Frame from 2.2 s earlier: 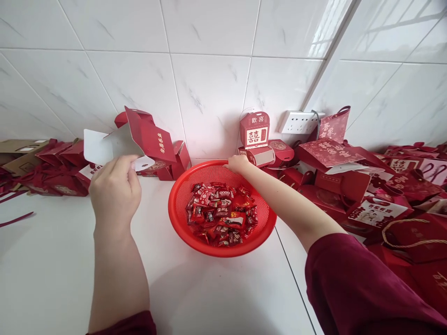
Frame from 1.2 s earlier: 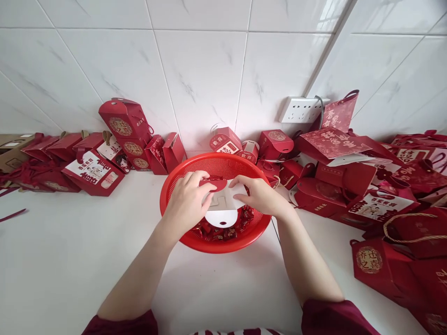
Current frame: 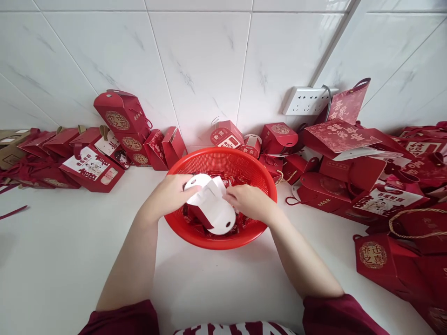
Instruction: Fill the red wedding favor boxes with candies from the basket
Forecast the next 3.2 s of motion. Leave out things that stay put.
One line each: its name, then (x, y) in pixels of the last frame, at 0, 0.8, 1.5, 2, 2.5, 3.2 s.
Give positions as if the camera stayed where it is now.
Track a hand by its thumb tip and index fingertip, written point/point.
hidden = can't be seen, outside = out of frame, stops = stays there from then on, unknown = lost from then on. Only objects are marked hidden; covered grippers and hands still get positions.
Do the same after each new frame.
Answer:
red favor box with white interior and rounded flaps: (211, 202) (190, 177) (173, 166) (189, 173) (218, 205) (206, 213)
dark red candy packet with white lettering: hidden hidden hidden (241, 175) (234, 184) (224, 191)
left hand: (197, 185)/(189, 194) (170, 163)/(156, 175) (148, 159)/(137, 172) (167, 163)/(158, 175) (214, 184)/(214, 172) (213, 178)/(205, 194)
right hand: (227, 194)/(231, 201) (232, 214)/(220, 199) (224, 192)/(216, 185) (240, 174)/(232, 172) (236, 184)/(233, 186) (239, 186)/(220, 182)

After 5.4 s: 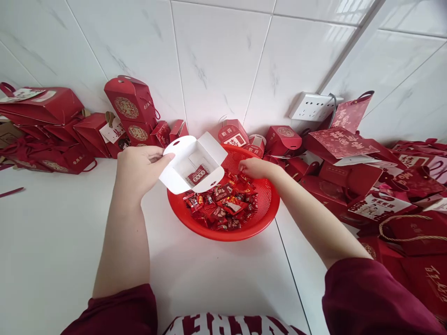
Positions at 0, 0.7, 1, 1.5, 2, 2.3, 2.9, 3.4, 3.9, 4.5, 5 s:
red favor box with white interior and rounded flaps: (193, 165) (185, 163) (188, 164) (197, 171) (220, 197) (220, 195) (213, 189) (201, 167) (209, 189) (216, 195) (215, 197)
dark red candy packet with white lettering: (198, 175) (189, 172) (191, 174) (196, 177) (216, 205) (217, 207) (211, 200) (205, 181) (202, 194) (209, 201) (210, 198)
small orange-red candy: hidden hidden hidden hidden (236, 181) (221, 197) (215, 191) (205, 171) (208, 186) (214, 192) (216, 191)
red and gold candy packet: hidden hidden hidden hidden hidden hidden hidden hidden hidden (249, 152) (236, 178)
left hand: (172, 158)/(171, 158) (158, 151)/(160, 148) (164, 152)/(165, 150) (176, 155)/(177, 158) (208, 175)/(204, 185) (206, 176)/(203, 184) (196, 171)/(193, 179) (180, 157)/(181, 159) (195, 170)/(193, 177) (202, 173)/(200, 180) (228, 170)/(226, 183)
right hand: (242, 171)/(241, 172) (239, 187)/(227, 176) (237, 186)/(230, 182) (242, 168)/(239, 169) (243, 183)/(235, 180) (243, 176)/(230, 163) (252, 172)/(241, 160) (262, 166)/(252, 156) unknown

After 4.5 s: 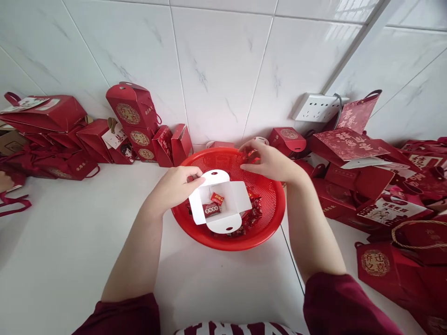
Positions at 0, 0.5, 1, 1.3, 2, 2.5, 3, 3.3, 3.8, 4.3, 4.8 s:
red and gold candy packet: (252, 156) (240, 186) (231, 181) (230, 179) (232, 176) (240, 166) (234, 169) (232, 172) (220, 187) (218, 202) (207, 201)
left hand: (204, 179)/(202, 186) (232, 178)/(229, 191) (226, 171)/(222, 185) (232, 185)/(233, 186) (225, 173)/(222, 176) (189, 147)/(196, 161) (203, 156)/(210, 162) (221, 169)/(220, 176) (207, 183)/(207, 187) (200, 189)/(198, 195) (201, 186)/(190, 195)
right hand: (243, 167)/(239, 155) (234, 201)/(238, 174) (241, 178)/(247, 193) (242, 176)/(245, 190) (234, 185)/(233, 179) (246, 171)/(241, 174) (242, 172)/(239, 179) (241, 173)/(237, 180) (232, 186)/(229, 186) (225, 192)/(225, 201) (215, 180)/(209, 182)

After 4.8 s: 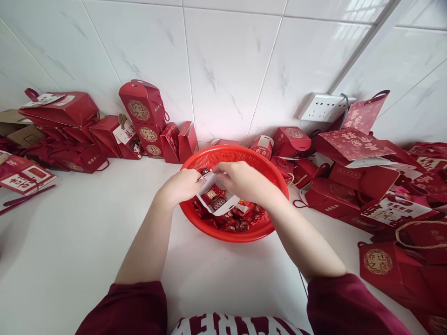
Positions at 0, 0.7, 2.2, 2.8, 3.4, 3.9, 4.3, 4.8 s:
red favor box with white interior and rounded flaps: (218, 195) (224, 187) (224, 194) (228, 194) (256, 182) (253, 181) (286, 180) (382, 219)
left hand: (208, 180)/(197, 188) (210, 189)/(215, 175) (219, 184)/(217, 177) (219, 191)/(227, 177) (244, 193)/(236, 145) (241, 184)/(235, 158) (266, 209)/(254, 157) (240, 164)/(243, 101)
right hand: (221, 174)/(215, 177) (242, 197)/(243, 198) (234, 192)/(239, 194) (238, 205)/(222, 168) (261, 170)/(256, 148) (257, 176)/(242, 161) (275, 193)/(270, 170) (306, 228)/(298, 206)

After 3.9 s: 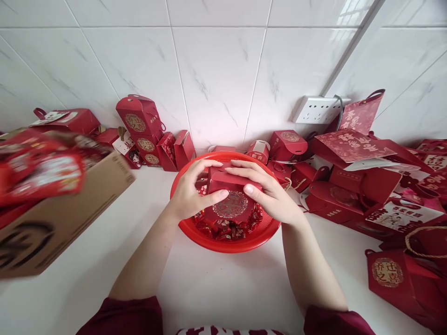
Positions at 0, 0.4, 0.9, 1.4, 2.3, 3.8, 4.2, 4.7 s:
red favor box with white interior and rounded flaps: (232, 194) (267, 194) hidden (320, 225) (143, 170) (149, 168) stops
red hexagonal favor box with gold emblem: (288, 145) (288, 145) (288, 145) (288, 145) (288, 145) (288, 145) (288, 145) (250, 180)
left hand: (228, 194)/(223, 167) (252, 220)/(238, 168) (219, 177)/(218, 116) (260, 223)/(253, 175) (147, 177)/(136, 164) (214, 189)/(211, 182) (216, 190)/(213, 185) (204, 172)/(207, 168)
right hand: (242, 187)/(227, 171) (259, 204)/(253, 181) (285, 243)/(279, 219) (327, 252)/(311, 205) (302, 234)/(290, 211) (299, 168)/(294, 167) (300, 153)/(297, 146) (281, 167)/(282, 161)

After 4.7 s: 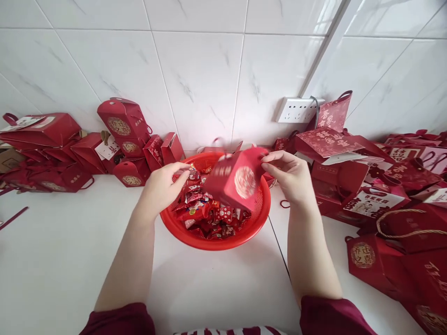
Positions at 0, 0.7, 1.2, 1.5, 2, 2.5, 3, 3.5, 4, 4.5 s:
red hexagonal favor box with gold emblem: (236, 180) (211, 181) (221, 186) (221, 189) (215, 188) (220, 186) (220, 185) (227, 187) (222, 181) (202, 167)
left hand: (190, 174)/(194, 170) (213, 192)/(202, 158) (211, 188)/(215, 164) (205, 192)/(218, 184) (212, 204)/(212, 207) (212, 203)/(204, 212) (211, 197)/(207, 200) (216, 207)/(207, 209) (206, 197)/(199, 200) (189, 187)/(188, 192)
right hand: (263, 165)/(263, 160) (231, 197)/(226, 209) (228, 200)/(218, 200) (233, 203)/(218, 204) (225, 198)/(219, 200) (232, 184)/(238, 193) (238, 188)/(235, 183) (237, 177)/(230, 161) (241, 171)/(231, 163) (227, 215)/(226, 214)

